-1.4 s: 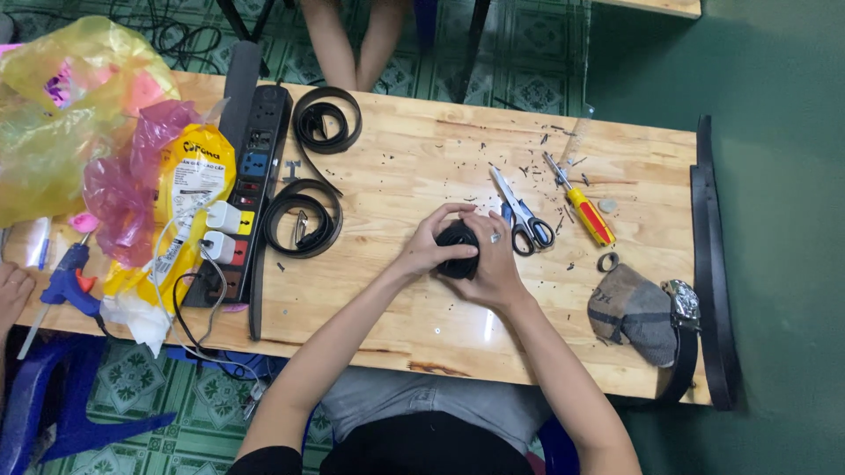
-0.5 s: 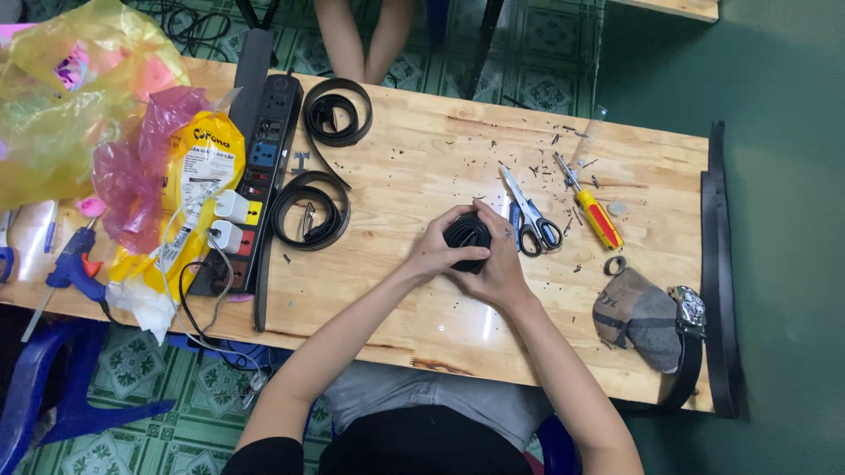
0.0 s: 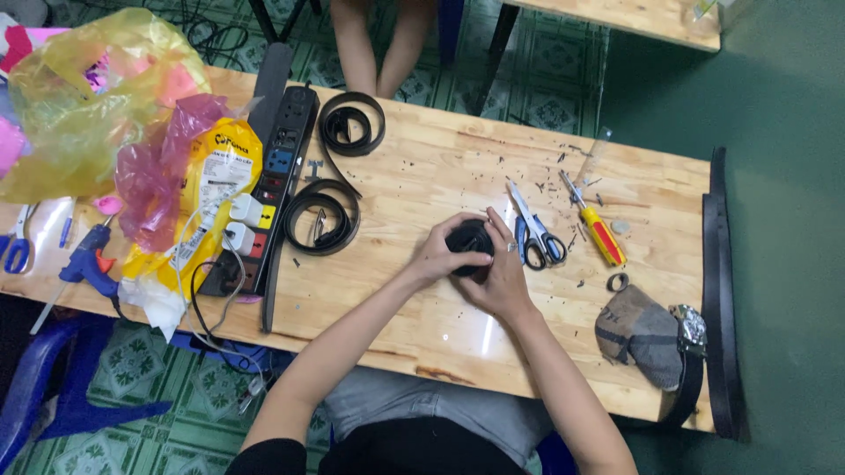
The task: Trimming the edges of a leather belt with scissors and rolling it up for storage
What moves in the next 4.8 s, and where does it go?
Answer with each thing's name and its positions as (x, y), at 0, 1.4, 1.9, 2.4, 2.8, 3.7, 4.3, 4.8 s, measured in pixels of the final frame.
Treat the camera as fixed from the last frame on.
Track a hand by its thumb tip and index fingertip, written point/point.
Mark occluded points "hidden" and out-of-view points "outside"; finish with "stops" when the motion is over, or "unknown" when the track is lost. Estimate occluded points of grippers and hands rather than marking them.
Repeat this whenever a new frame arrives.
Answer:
black leather belt: (470, 247) (459, 234) (456, 236) (453, 239) (449, 234) (452, 235) (452, 236) (460, 244)
left hand: (491, 260)/(487, 215) (480, 249)/(471, 208) (480, 243)/(472, 206) (481, 244)/(470, 213) (477, 235)/(466, 208) (476, 239)/(467, 209) (479, 240)/(469, 210) (483, 252)/(480, 218)
right hand: (452, 268)/(483, 223) (480, 250)/(479, 239) (482, 256)/(479, 248) (487, 253)/(476, 254) (476, 252)/(473, 254) (479, 252)/(481, 253) (484, 251)/(481, 253) (466, 264)/(473, 260)

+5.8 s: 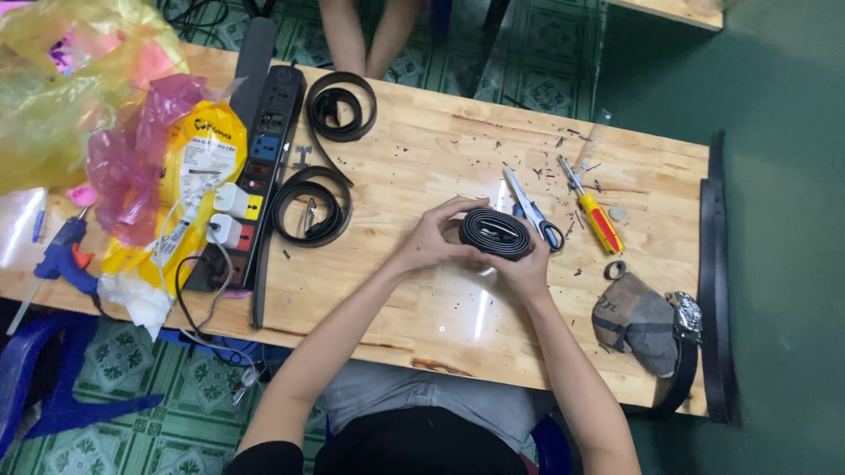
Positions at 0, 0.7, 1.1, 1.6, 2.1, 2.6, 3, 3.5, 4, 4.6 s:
black leather belt: (496, 234) (492, 234) (493, 235) (492, 245) (661, 235) (703, 249) (699, 246) (700, 260) stops
black leather belt with metal buckle: (310, 208) (310, 208) (310, 208) (310, 208) (310, 208) (310, 208) (310, 208) (310, 208) (307, 204) (336, 235)
left hand: (486, 263)/(489, 203) (485, 252)/(487, 212) (487, 254)/(489, 215) (484, 262)/(490, 225) (461, 230)/(472, 211) (459, 234)/(472, 211) (451, 219)/(465, 205) (445, 213)/(457, 209) (355, 231)/(340, 192) (382, 258)/(374, 233)
right hand: (476, 256)/(504, 219) (475, 258)/(497, 222) (477, 258)/(497, 221) (480, 268)/(495, 222) (639, 246)/(686, 226) (672, 251)/(731, 253) (668, 232)/(727, 225) (515, 248)/(516, 240) stops

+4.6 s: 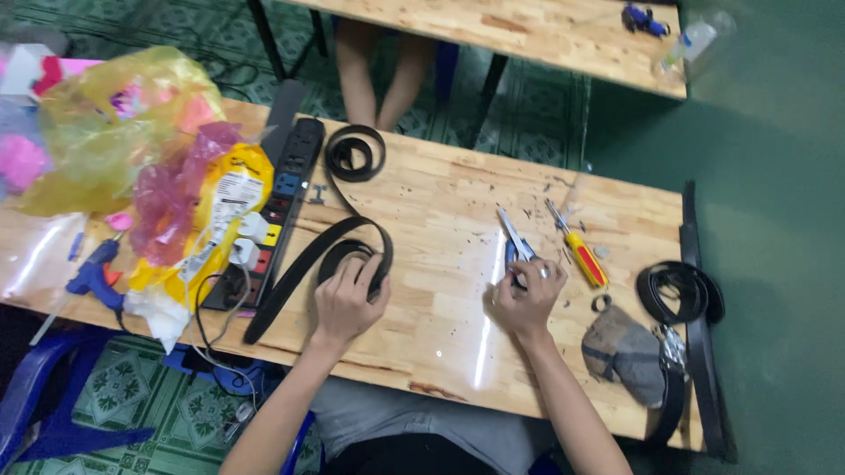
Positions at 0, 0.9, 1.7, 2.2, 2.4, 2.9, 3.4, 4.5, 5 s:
black leather belt with metal buckle: (347, 257) (456, 278) (495, 307) (523, 305) (527, 300) (531, 299) (530, 303) (551, 314) (538, 324)
left hand: (387, 279)/(381, 256) (454, 243)/(461, 262) (397, 317)/(406, 286) (366, 293)/(373, 270) (362, 293)/(374, 270) (373, 322)/(364, 293) (370, 306)/(351, 269) (348, 313)/(336, 276) (316, 312)/(321, 291)
right hand: (510, 272)/(509, 268) (488, 281)/(505, 238) (626, 316)/(598, 287) (690, 334)/(671, 299) (689, 332)/(674, 290) (696, 309)/(683, 287) (700, 342)/(691, 311) (767, 345)/(757, 329) unknown

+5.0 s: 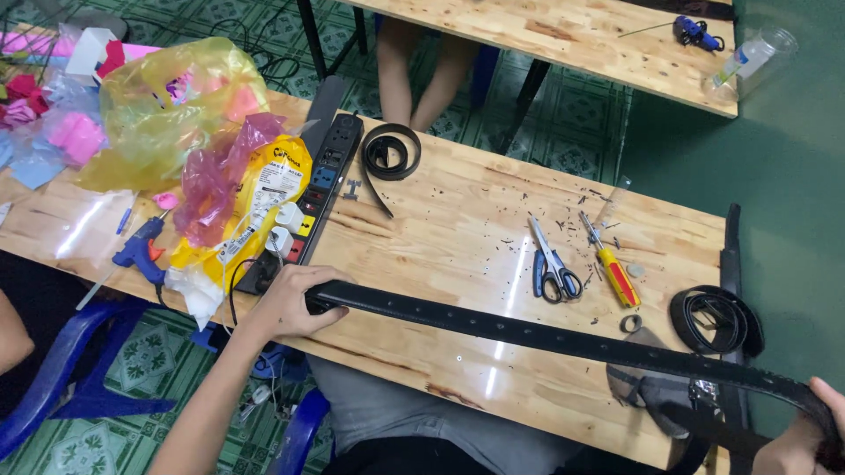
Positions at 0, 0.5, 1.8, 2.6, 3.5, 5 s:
black leather belt with metal buckle: (568, 342) (562, 343) (482, 356) (525, 329) (537, 325) (538, 309)
left hand: (347, 307)/(354, 287) (335, 320)/(316, 316) (418, 276)/(413, 260) (498, 302)/(517, 251) (511, 280)/(524, 247) (515, 273)/(528, 261)

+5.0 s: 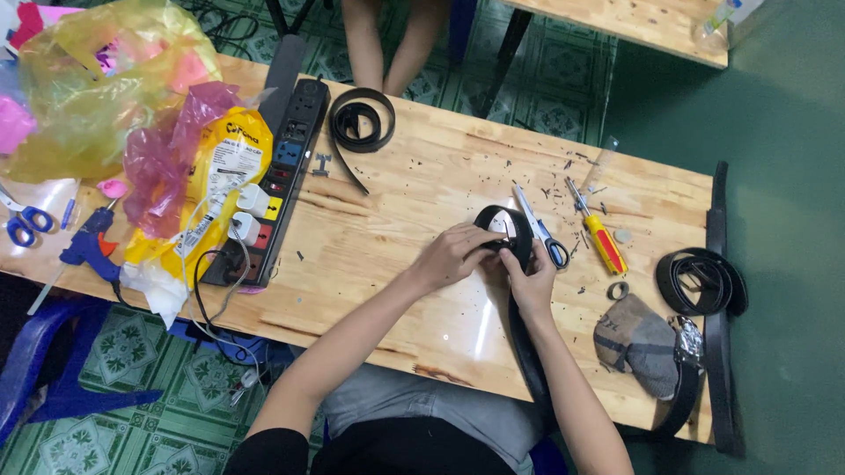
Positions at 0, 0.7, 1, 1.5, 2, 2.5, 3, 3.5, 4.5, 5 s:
black leather belt with metal buckle: (519, 284) (539, 283) (538, 278) (539, 278) (547, 279) (544, 278) (541, 269) (536, 270) (513, 274) (547, 272)
left hand: (493, 248)/(507, 235) (477, 259)/(501, 254) (481, 271)/(492, 260) (488, 258)/(491, 244) (498, 282)/(507, 270) (494, 276)/(502, 258) (498, 262)/(497, 243) (493, 266)/(499, 258) (475, 223)/(465, 226) (493, 243)/(490, 219)
right hand: (507, 249)/(515, 243) (547, 242)/(540, 237) (545, 242)/(541, 237) (545, 243)/(542, 238) (567, 238)/(560, 235) (554, 241)/(556, 233) (522, 249)/(544, 235) (524, 255)/(547, 240) (493, 284)/(509, 268) (537, 260)/(569, 250)

